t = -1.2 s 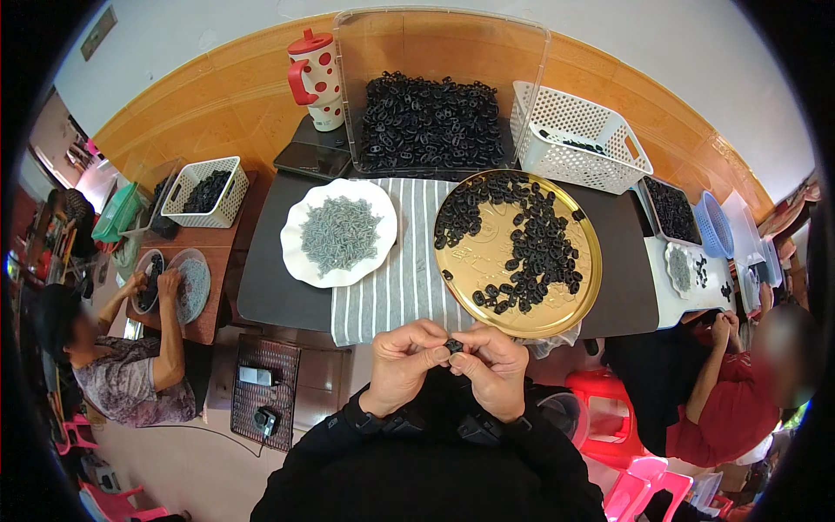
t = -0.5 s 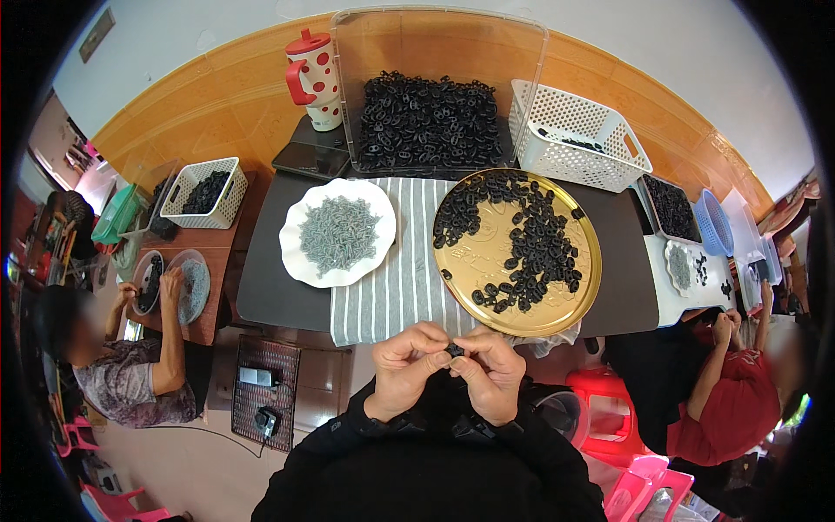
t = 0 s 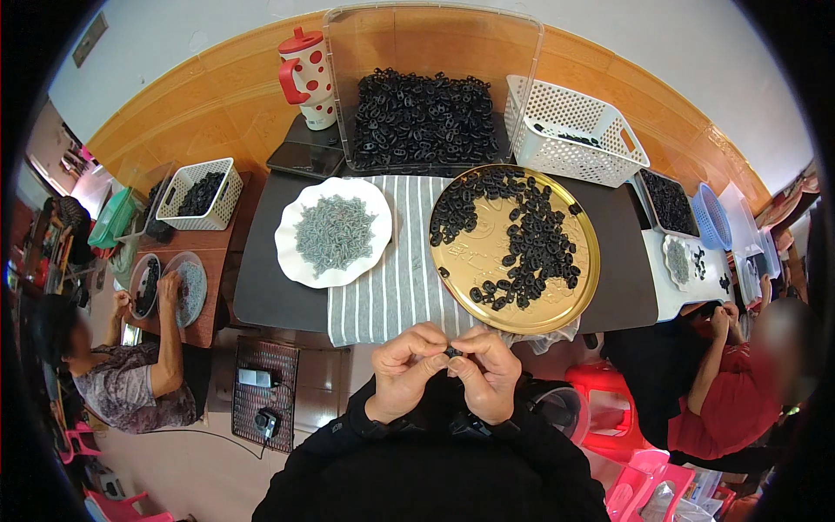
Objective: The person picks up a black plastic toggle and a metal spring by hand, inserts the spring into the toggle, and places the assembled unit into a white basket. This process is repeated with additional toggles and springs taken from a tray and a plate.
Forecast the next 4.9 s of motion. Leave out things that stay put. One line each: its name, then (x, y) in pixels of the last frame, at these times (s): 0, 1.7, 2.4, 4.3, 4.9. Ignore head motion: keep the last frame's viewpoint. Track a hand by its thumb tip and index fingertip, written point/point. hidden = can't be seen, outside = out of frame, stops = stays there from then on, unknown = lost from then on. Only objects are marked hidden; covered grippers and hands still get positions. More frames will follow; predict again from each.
black toggle insert: hidden hidden hidden (488, 317) (469, 333)
small metal spring: hidden hidden hidden (447, 308) (461, 331)
left hand: (446, 359)/(443, 354) (434, 333)/(441, 318) (430, 335)/(437, 320) (432, 309)/(435, 305) (453, 334)/(456, 331)
right hand: (450, 361)/(453, 344) (503, 224)/(495, 212) (532, 290)/(532, 285) (497, 320)/(493, 312) (477, 330)/(468, 322)

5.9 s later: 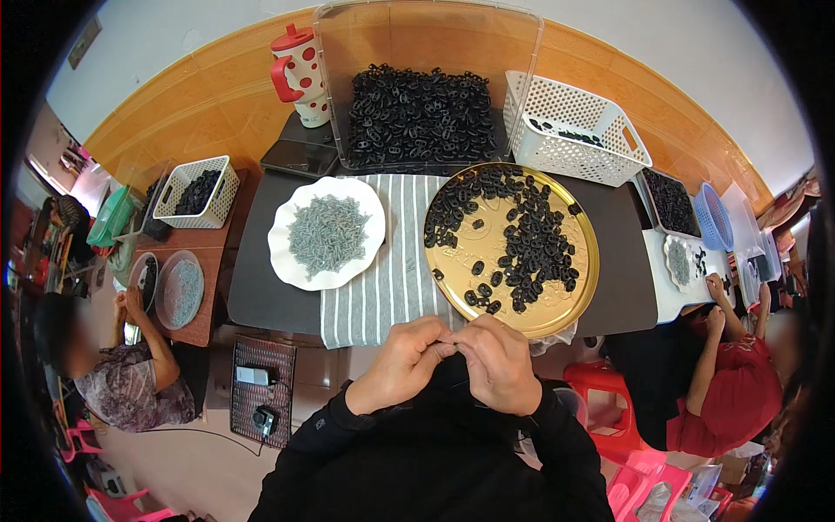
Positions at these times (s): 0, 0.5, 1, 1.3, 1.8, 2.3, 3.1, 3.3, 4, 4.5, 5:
black toggle insert: (484, 331) (503, 321) (518, 318) (513, 320) (479, 321) (467, 325) (464, 328) (464, 329) (463, 331) (462, 347) (468, 341)
black oval toggle housing: (470, 298) (470, 298) (479, 301) (469, 297) (454, 310) (451, 316) (458, 319) (459, 321) (462, 324) (461, 343) (468, 339)
left hand: (447, 348)/(450, 345) (421, 292)/(424, 278) (471, 309)/(468, 297) (467, 300)/(470, 289) (451, 314)/(462, 295) (443, 318)/(452, 304) (449, 327)/(456, 306) (451, 329)/(458, 310) (454, 332)/(461, 316) (452, 348)/(458, 337) (457, 349)/(464, 337)
right hand: (466, 343)/(460, 337) (510, 322)/(511, 312) (525, 321)/(529, 309) (522, 320)/(524, 310) (487, 323)/(488, 317) (477, 325)/(476, 320) (473, 326)/(474, 320) (472, 326)/(473, 321) (473, 331)/(476, 326) (465, 351)/(457, 325) (467, 347)/(464, 321)

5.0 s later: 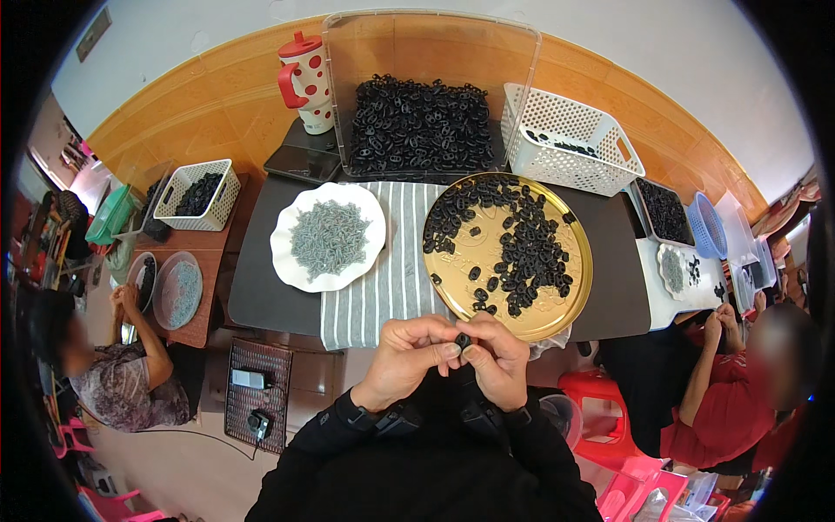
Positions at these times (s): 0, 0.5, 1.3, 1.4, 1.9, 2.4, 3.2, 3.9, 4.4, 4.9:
left hand: (453, 350)/(459, 339) (455, 349)/(465, 318) (431, 328)/(441, 316) (432, 328)/(442, 316) (445, 328)/(449, 299) (404, 315)/(409, 305) (396, 310)/(396, 293) (400, 295)/(406, 280) (403, 285)/(403, 283) (409, 302)/(406, 296)
right hand: (462, 348)/(460, 323) (483, 351)/(476, 334) (512, 244)/(510, 238) (510, 247)/(511, 241) (453, 320)/(451, 320) (484, 239)/(479, 233) (482, 258)/(485, 252) (439, 349)/(443, 340) (445, 345)/(448, 336) (444, 338)/(443, 333)

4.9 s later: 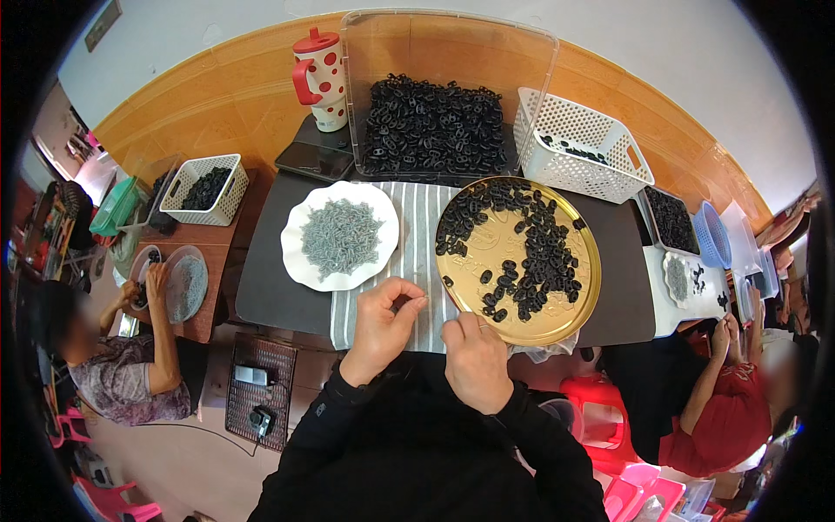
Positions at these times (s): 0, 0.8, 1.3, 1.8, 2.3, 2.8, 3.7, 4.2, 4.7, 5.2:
black toggle insert: hidden (445, 326) (446, 326) (455, 321) (462, 324) (459, 329) (472, 322) (466, 327) (453, 332) (460, 322)
black oval toggle housing: (399, 303) (399, 303) (399, 303) (399, 303) (399, 303) (399, 303) (402, 309) (404, 312) (439, 318) (446, 325)
small metal spring: (428, 299) (437, 323) (441, 325) (446, 326) (452, 326) (453, 331) (468, 327) (461, 332) (450, 337) (455, 329)
left hand: (422, 303)/(419, 297) (433, 326)/(431, 320) (434, 329)/(435, 325) (430, 308)/(432, 300) (444, 326)/(450, 328) (446, 332)/(452, 334) (421, 327)/(424, 307) (406, 316)/(404, 305) (427, 317)/(436, 306) (443, 331)/(451, 316)
right hand: (455, 341)/(454, 335) (453, 325)/(447, 321) (452, 330)/(449, 325) (459, 328)/(461, 322) (464, 329)/(465, 322) (463, 332)/(469, 325) (476, 328)/(482, 317) (470, 334)/(472, 320) (458, 336)/(459, 324) (465, 327)/(463, 315)

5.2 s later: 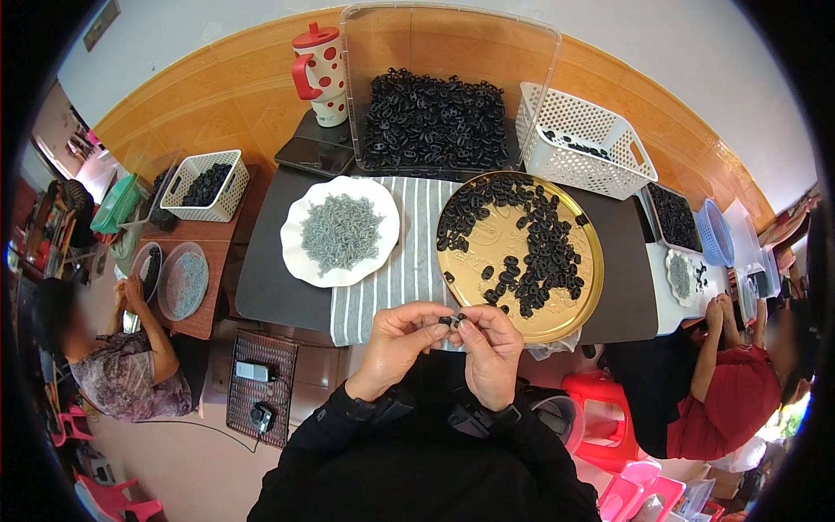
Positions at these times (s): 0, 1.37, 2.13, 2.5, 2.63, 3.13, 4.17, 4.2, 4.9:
black toggle insert: (461, 318) (463, 323) (457, 329) (454, 345) (455, 348) (458, 362) (457, 362) (457, 361) (464, 346)
black oval toggle housing: (446, 321) (445, 321) (450, 327) (453, 342) (454, 345) (455, 361) (455, 363) (457, 361) (464, 347)
left hand: (443, 327)/(451, 312) (442, 332)/(448, 310) (444, 338)/(453, 317) (447, 353)/(458, 330) (448, 359)/(459, 336) (448, 368)/(463, 349) (451, 366)/(470, 329) (452, 364)/(471, 329) (455, 353)/(462, 336)
right hand: (465, 324)/(463, 311) (464, 330)/(467, 318) (461, 334)/(461, 323) (459, 351)/(464, 340) (459, 355)/(466, 345) (455, 369)/(466, 360) (454, 370)/(449, 354) (455, 368)/(451, 352) (468, 350)/(466, 338)

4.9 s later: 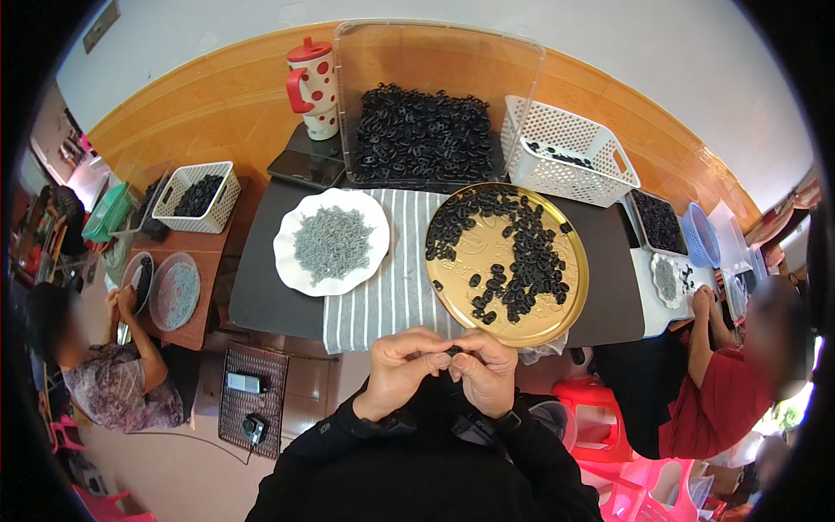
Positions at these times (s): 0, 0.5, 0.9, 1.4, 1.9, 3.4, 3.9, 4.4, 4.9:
black toggle insert: hidden hidden hidden (450, 263) (470, 289) (462, 329) (459, 337) (466, 333) (493, 326)
small metal spring: hidden hidden hidden hidden hidden (453, 331) (452, 338) (461, 337) (489, 331)
left hand: (445, 358)/(451, 342) (441, 372)/(452, 352) outside (404, 368)/(413, 360) (421, 302)/(423, 297) (446, 330)/(455, 334) (446, 336)/(453, 343) (449, 332)/(463, 329) (433, 304)/(432, 294)
right hand: (458, 355)/(456, 343) (591, 177)/(592, 166) (476, 268)/(469, 260) (457, 268)/(461, 263) (473, 287)/(465, 288) (465, 338)/(464, 318) (460, 345)/(459, 327) (466, 345)/(466, 326) (486, 338)/(492, 321)

